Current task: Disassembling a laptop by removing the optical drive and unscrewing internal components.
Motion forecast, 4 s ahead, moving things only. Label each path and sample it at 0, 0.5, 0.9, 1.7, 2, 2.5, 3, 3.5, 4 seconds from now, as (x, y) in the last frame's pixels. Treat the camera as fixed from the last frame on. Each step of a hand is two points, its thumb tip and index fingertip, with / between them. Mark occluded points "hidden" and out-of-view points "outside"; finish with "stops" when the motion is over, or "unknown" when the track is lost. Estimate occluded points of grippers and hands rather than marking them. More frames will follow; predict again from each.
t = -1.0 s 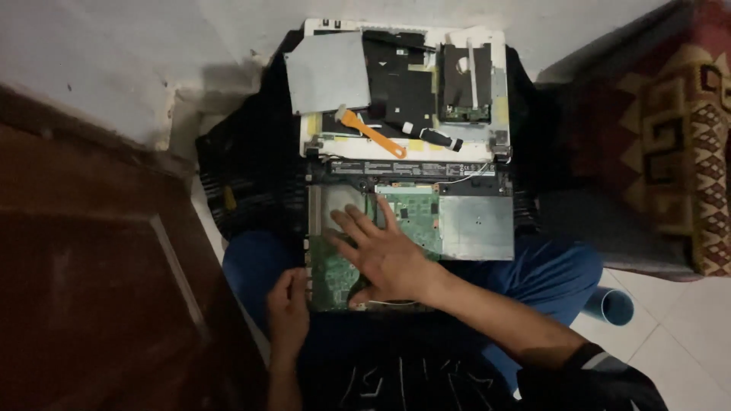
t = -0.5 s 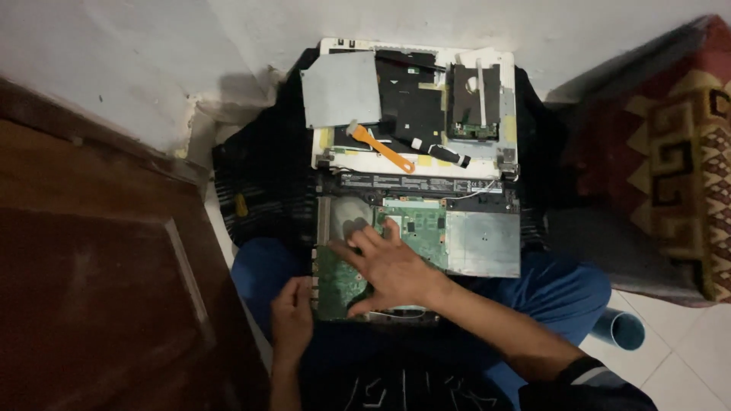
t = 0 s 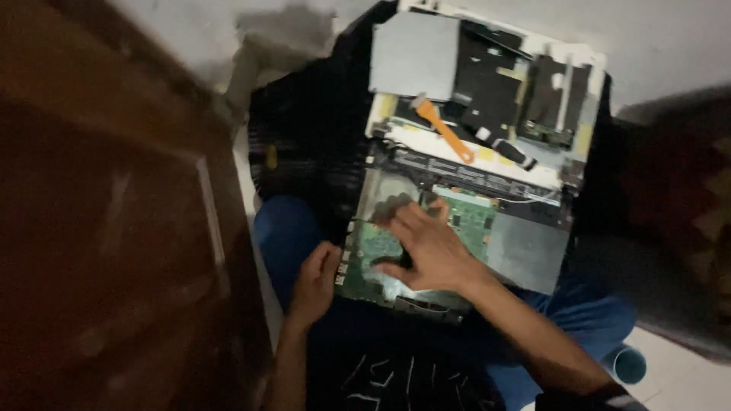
green laptop motherboard: (420, 255) (411, 260) (413, 254) (412, 248) (414, 246) (410, 242) (428, 252) (430, 258) (428, 258)
left hand: (337, 245)/(344, 262) (347, 245)/(359, 246) (345, 191)/(344, 189) (372, 158)/(374, 129) (369, 155)/(371, 127) (368, 154)/(370, 127) (393, 213)/(392, 187) (440, 247)/(414, 223) (435, 246)/(417, 218)
right hand: (375, 273)/(390, 234) (362, 240)/(379, 233) (361, 225)/(386, 228) (362, 222)/(390, 222) (364, 227)/(392, 224) (365, 230)/(382, 224) (469, 296)/(502, 267) (473, 287)/(491, 262) (486, 265)/(481, 264)

